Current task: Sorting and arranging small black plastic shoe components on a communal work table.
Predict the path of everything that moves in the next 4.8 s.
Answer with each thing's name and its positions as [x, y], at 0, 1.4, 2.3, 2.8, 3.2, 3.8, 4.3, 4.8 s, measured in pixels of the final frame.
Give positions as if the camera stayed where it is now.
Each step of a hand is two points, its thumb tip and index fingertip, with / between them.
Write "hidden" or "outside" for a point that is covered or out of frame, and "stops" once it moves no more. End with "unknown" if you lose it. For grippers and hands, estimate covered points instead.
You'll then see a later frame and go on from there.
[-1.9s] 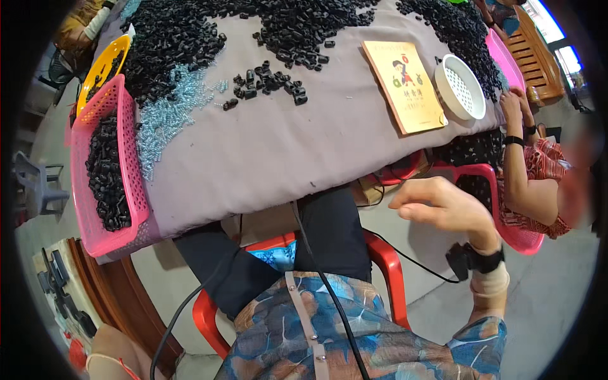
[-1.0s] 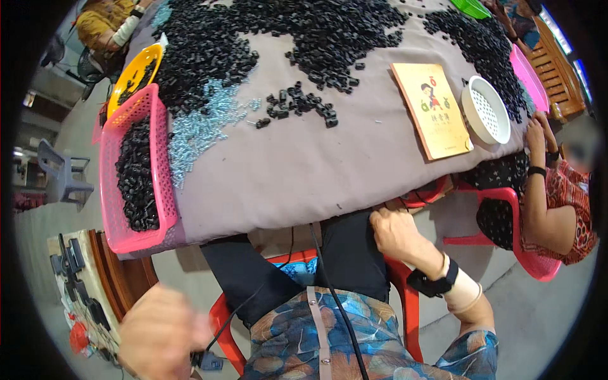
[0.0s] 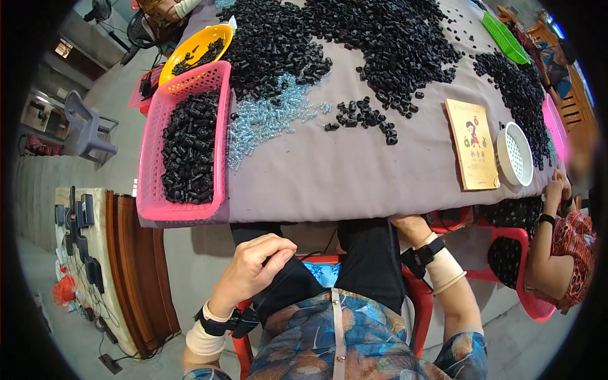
red plastic armchair: [331, 296] [331, 296] [331, 296] [329, 285] [332, 288] [332, 278] [332, 270] [341, 277]
left hand: [288, 254]/[289, 249] [278, 258]/[279, 246] [270, 249]/[270, 243] [328, 254]/[331, 252] [347, 249]/[342, 249] [281, 312]/[280, 311] [341, 243]/[340, 243] [377, 246]/[378, 234]
right hand: [381, 208]/[379, 195] [429, 267]/[421, 252] [394, 248]/[398, 241] [408, 275]/[409, 267] [406, 276]/[407, 274] [409, 269]/[408, 265] [418, 247]/[418, 243] [431, 239]/[431, 231]

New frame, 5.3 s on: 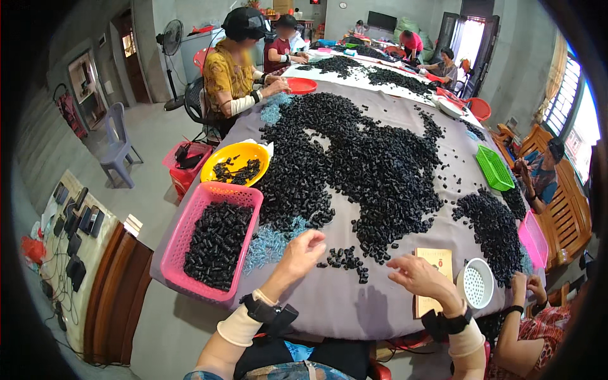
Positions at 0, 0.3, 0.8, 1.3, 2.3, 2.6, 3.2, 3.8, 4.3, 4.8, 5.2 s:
pile of small black plastic parts: [388, 217] [388, 217] [382, 222] [372, 228] [347, 258] [352, 251] [350, 248] [348, 249] [351, 255] [359, 253] [356, 254]
left hand: [325, 247]/[324, 238] [330, 227]/[324, 216] [319, 190]/[310, 178] [340, 202]/[339, 189] [322, 224]/[334, 214] [293, 192]/[291, 179] [329, 185]/[322, 175] [343, 202]/[343, 194] [339, 228]/[352, 211] [347, 245]/[363, 230] [351, 252]/[365, 237]
right hand: [391, 277]/[391, 268] [391, 225]/[394, 215] [414, 200]/[422, 197] [394, 199]/[400, 193] [352, 242]/[349, 225] [404, 203]/[408, 199] [388, 197]/[394, 189] [349, 201]/[347, 198] [351, 233]/[351, 218] [399, 224]/[401, 218] [390, 223]/[393, 215]

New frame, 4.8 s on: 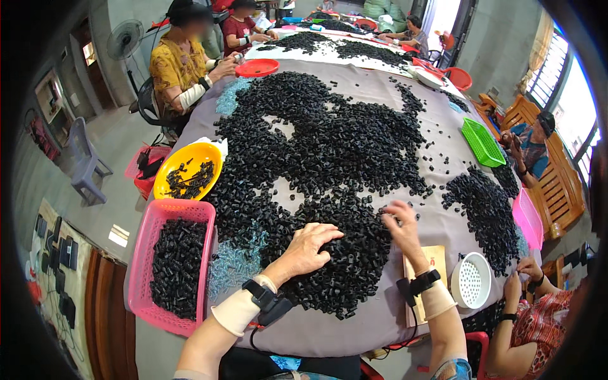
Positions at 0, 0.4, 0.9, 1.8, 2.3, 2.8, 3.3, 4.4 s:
pile of small black plastic parts: [337, 258] [336, 258] [325, 259] [328, 261] [330, 262] [332, 272] [329, 276] [337, 278]
left hand: [322, 254]/[339, 234] [327, 261]/[343, 241] [263, 222]/[247, 199] [285, 205]/[279, 191] [284, 194]/[273, 183] [315, 216]/[314, 206] [316, 240]/[317, 226] [333, 247]/[332, 234]
right hand: [382, 220]/[384, 212] [371, 217]/[374, 207] [358, 201]/[359, 195] [339, 205]/[340, 192] [349, 200]/[351, 188] [322, 219]/[320, 212] [325, 248]/[323, 230] [322, 216]/[319, 214]

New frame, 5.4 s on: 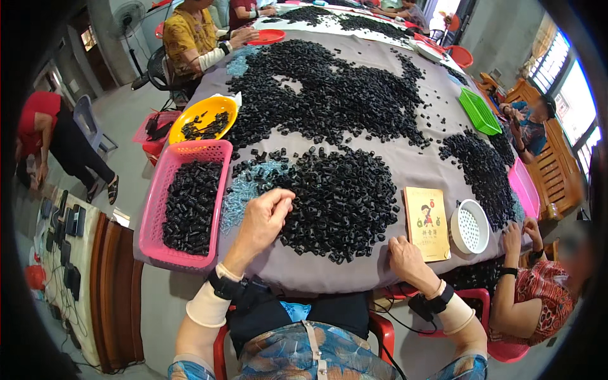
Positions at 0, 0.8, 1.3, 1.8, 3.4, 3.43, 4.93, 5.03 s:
left hand: [288, 200]/[292, 198] [278, 219]/[264, 204] [309, 189]/[303, 174] [282, 180]/[273, 169] [282, 159]/[275, 154] [270, 160]/[262, 154] [313, 198]/[299, 178] [323, 200]/[309, 178]
right hand: [394, 254]/[394, 248] [377, 207]/[381, 191] [344, 213]/[355, 189] [342, 215]/[352, 191] [340, 218]/[350, 194] [337, 218]/[347, 194] [345, 221]/[357, 196] [349, 224]/[363, 199]

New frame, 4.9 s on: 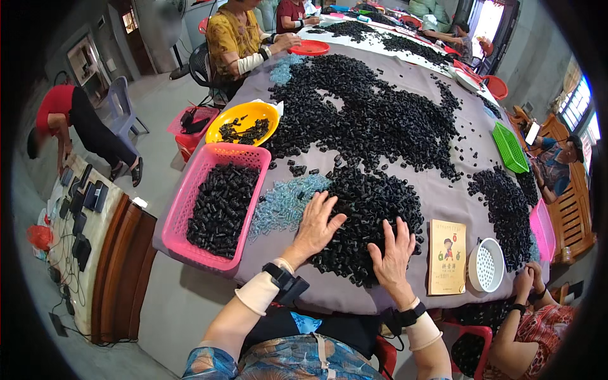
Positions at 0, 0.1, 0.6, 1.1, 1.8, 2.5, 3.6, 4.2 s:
left hand: [343, 218]/[332, 196] [353, 223]/[341, 198] [371, 221]/[364, 196] [362, 207]/[356, 195] [289, 240]/[292, 234] [293, 251]/[295, 246] [317, 252]/[309, 233] [353, 249]/[342, 222]
right hand: [370, 246]/[386, 222] [373, 248]/[391, 226] [379, 228]/[394, 208] [378, 227]/[387, 206] [332, 225]/[329, 211] [325, 187]/[322, 181] [368, 238]/[373, 217] [367, 243]/[375, 220]

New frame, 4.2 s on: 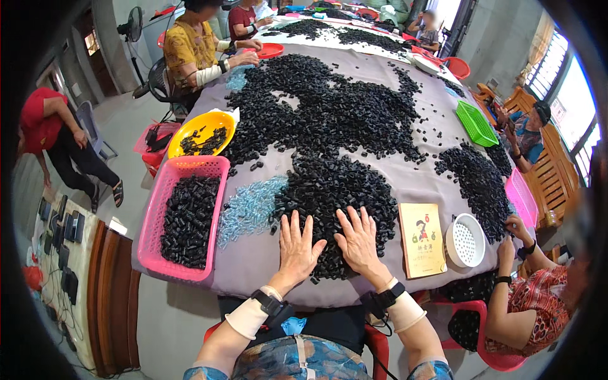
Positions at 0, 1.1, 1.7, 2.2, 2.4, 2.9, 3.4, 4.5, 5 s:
pile of translucent blue plastic parts: [251, 207] [251, 207] [251, 207] [247, 207] [250, 210] [249, 216] [258, 229] [268, 243] [266, 241]
left hand: [323, 243]/[308, 218] [290, 240]/[290, 225] [286, 247]/[281, 230] [262, 252]/[256, 234] [255, 257]/[246, 239] [254, 257]/[241, 239] [255, 257]/[241, 239] [257, 258]/[247, 246] [256, 259]/[247, 249]
right hand: [336, 236]/[340, 211] [307, 275]/[302, 252] [323, 239]/[311, 223] [266, 209]/[261, 198] [260, 189]/[261, 182] [256, 202]/[264, 192] [241, 195]/[238, 184] [236, 231]/[230, 218] [237, 236]/[231, 232]

